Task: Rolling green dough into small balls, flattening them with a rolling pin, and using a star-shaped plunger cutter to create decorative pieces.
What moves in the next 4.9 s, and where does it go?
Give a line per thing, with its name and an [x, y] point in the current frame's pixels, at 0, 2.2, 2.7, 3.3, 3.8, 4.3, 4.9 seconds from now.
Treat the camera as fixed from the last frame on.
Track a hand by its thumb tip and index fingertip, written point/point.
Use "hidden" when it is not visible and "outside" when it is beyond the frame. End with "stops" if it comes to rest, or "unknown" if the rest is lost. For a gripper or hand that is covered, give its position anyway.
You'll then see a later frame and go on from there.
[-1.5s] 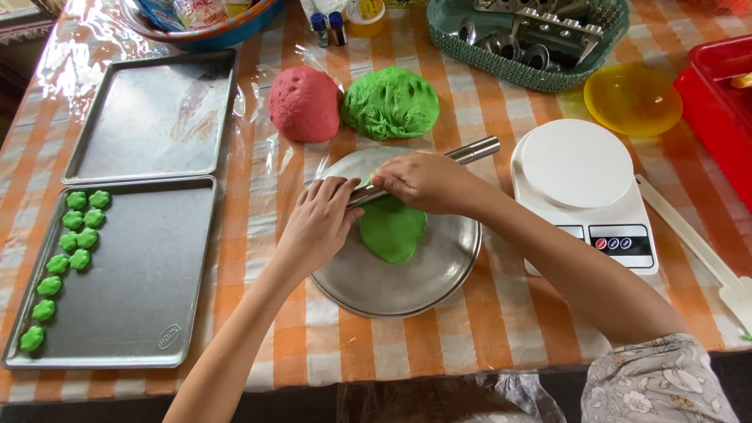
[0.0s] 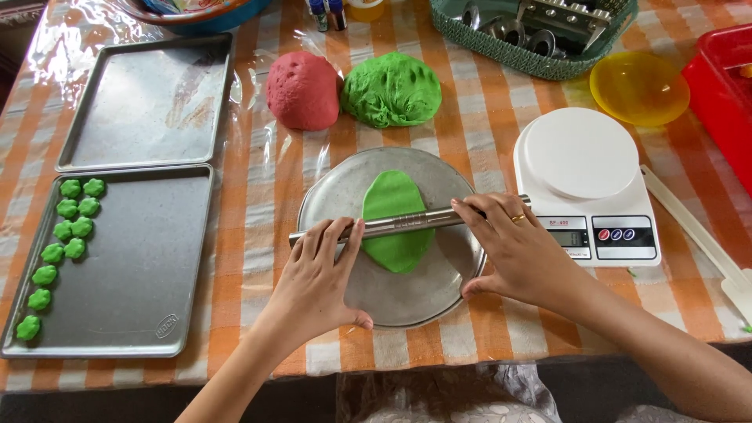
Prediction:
steel rolling pin: [409, 221] outside outside stops
metal cutter with black handle: [564, 19] [564, 19] [564, 19] [564, 19] [564, 15] outside [397, 213]
left hand: [372, 334]/[362, 226] [335, 292]/[324, 274] [336, 270]/[336, 256] [323, 213]/[327, 202] [324, 213]/[330, 207] [324, 216]/[329, 208] [364, 200]/[361, 168]
right hand: [462, 300]/[455, 208] [734, 137]/outside unknown

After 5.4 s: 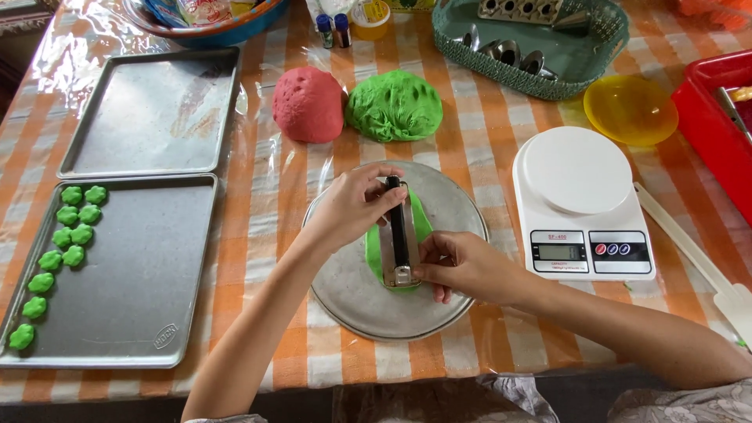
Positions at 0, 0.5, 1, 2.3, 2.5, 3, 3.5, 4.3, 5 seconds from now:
left hand: [404, 191]/[405, 177] [404, 191]/[404, 176] [373, 125]/[384, 99] [423, 194]/[436, 175] [400, 179]/[419, 155] [398, 195]/[413, 172] [401, 197]/[411, 171] [398, 193]/[410, 174] [403, 190]/[411, 178]
right hand: [414, 273]/[415, 266] [418, 274]/[420, 265] [372, 194]/[362, 181] [383, 125]/[364, 114] [428, 116]/[408, 106] [431, 205]/[421, 205] [415, 199]/[416, 198] [416, 193]/[420, 196] [417, 230]/[411, 203]

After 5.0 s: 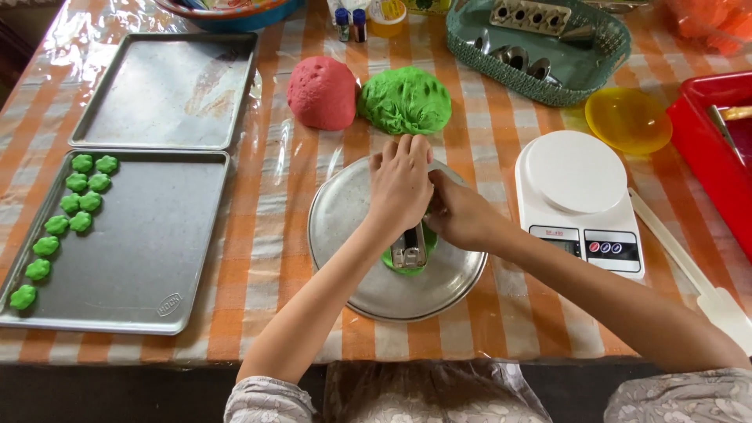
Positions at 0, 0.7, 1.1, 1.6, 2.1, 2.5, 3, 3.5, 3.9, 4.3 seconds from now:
flattened green dough sheet: [427, 241] [434, 237] [432, 221] [384, 243] [384, 243] [384, 243] [384, 243] [384, 243] [377, 225] [380, 226]
left hand: [414, 177]/[425, 165] [410, 177]/[424, 165] [406, 172]/[420, 160] [405, 170]/[417, 159] [404, 173]/[415, 160] [404, 175]/[413, 162] [407, 176]/[412, 163] [372, 173]/[406, 156] [368, 180]/[399, 158] [380, 201]/[382, 185]
right hand: [426, 215]/[421, 191] [431, 211]/[429, 188] [422, 176]/[405, 168] [485, 101]/[472, 91] unknown

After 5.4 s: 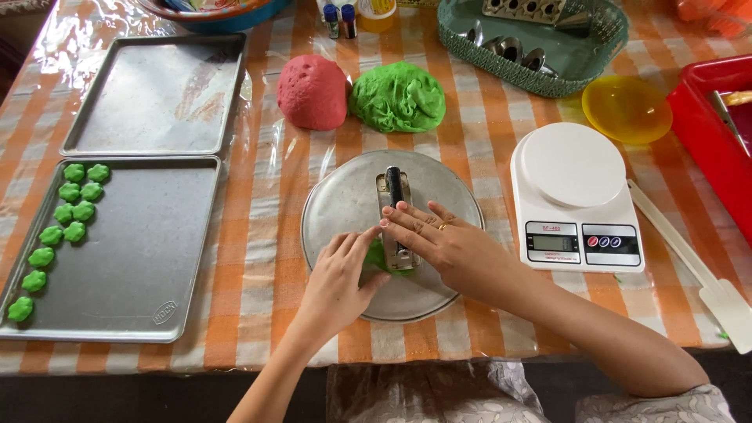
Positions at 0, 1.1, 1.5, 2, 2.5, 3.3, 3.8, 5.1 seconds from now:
flattened green dough sheet: [375, 255] [473, 133] [443, 36] [402, 93] stops
left hand: [386, 276]/[376, 226] [435, 141]/[444, 113] [434, 176]/[432, 157] [425, 175]/[430, 153] [401, 158]/[418, 153] [368, 240]/[363, 172] [364, 243]/[361, 169] [359, 210]/[365, 217]
right hand: [433, 243]/[383, 226] [475, 134]/[451, 118] outside [422, 43]/[418, 27] [443, 194]/[418, 173] [386, 200]/[372, 186] [407, 185]/[386, 180] [393, 192]/[368, 163]

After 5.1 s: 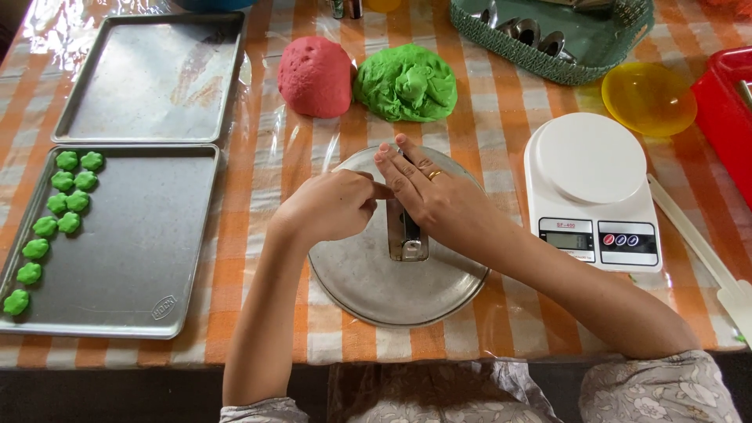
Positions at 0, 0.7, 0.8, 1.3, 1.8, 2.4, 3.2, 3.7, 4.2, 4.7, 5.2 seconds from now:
metal cutter with black handle: [407, 209] [404, 211] [406, 211] [411, 201] [411, 196] [400, 204] [390, 202] [390, 204] [389, 204] [383, 202] [366, 196]
left hand: [365, 206]/[371, 213] [361, 210]/[363, 218] [363, 210]/[363, 218] [377, 201]/[379, 209] [423, 200]/[414, 209] [400, 172]/[391, 199] [398, 169]/[391, 191] [399, 175]/[389, 193] [401, 175]/[389, 194] [395, 173]/[386, 194] [381, 167]/[371, 187]
right hand: [401, 189]/[376, 158] [397, 195]/[370, 163] [397, 194]/[371, 162] [402, 182]/[378, 149] [420, 181]/[390, 143] [414, 187]/[377, 156] [466, 213]/[404, 214] [434, 214]/[392, 226] [428, 215]/[392, 225] [456, 180]/[413, 183] [439, 172]/[395, 170]

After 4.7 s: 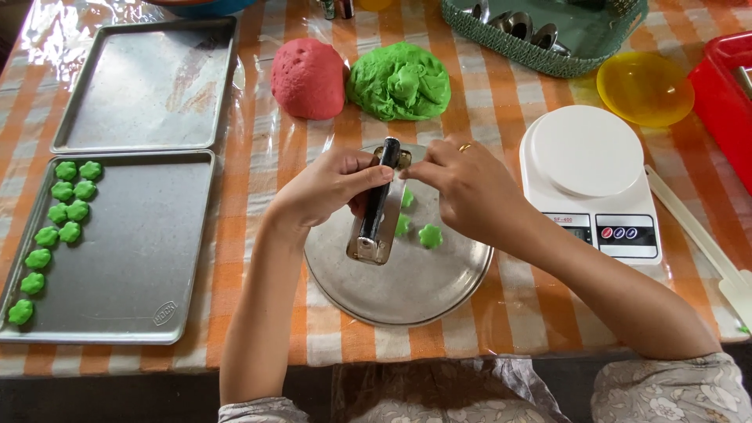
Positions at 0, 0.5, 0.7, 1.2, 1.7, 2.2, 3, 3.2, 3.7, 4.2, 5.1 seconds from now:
metal cutter with black handle: [378, 202] [361, 196] [358, 195] [355, 195] [349, 190] [349, 132] [559, 7] [563, 5] [562, 14] stops
green dough flower: hidden hidden hidden hidden hidden [388, 189] [390, 187] [390, 187] [296, 147] [47, 262] hidden
left hand: [390, 172]/[382, 193] [375, 167]/[366, 187] [372, 166]/[362, 187] [371, 168]/[356, 191] [362, 164]/[349, 184] [350, 110]/[355, 128] [380, 186]/[404, 170] [382, 186]/[407, 173] [292, 160]/[297, 142] [47, 257]/[37, 255] [49, 249]/[42, 256]
right hand: [451, 177]/[409, 182] [434, 170]/[389, 169] [426, 169]/[386, 171] [413, 168]/[398, 180] [399, 165]/[396, 177] [393, 152]/[367, 140] [571, 30]/[581, 7] [576, 26]/[579, 1] [555, 187]/[545, 166] [525, 206]/[510, 190] [514, 220]/[497, 204]

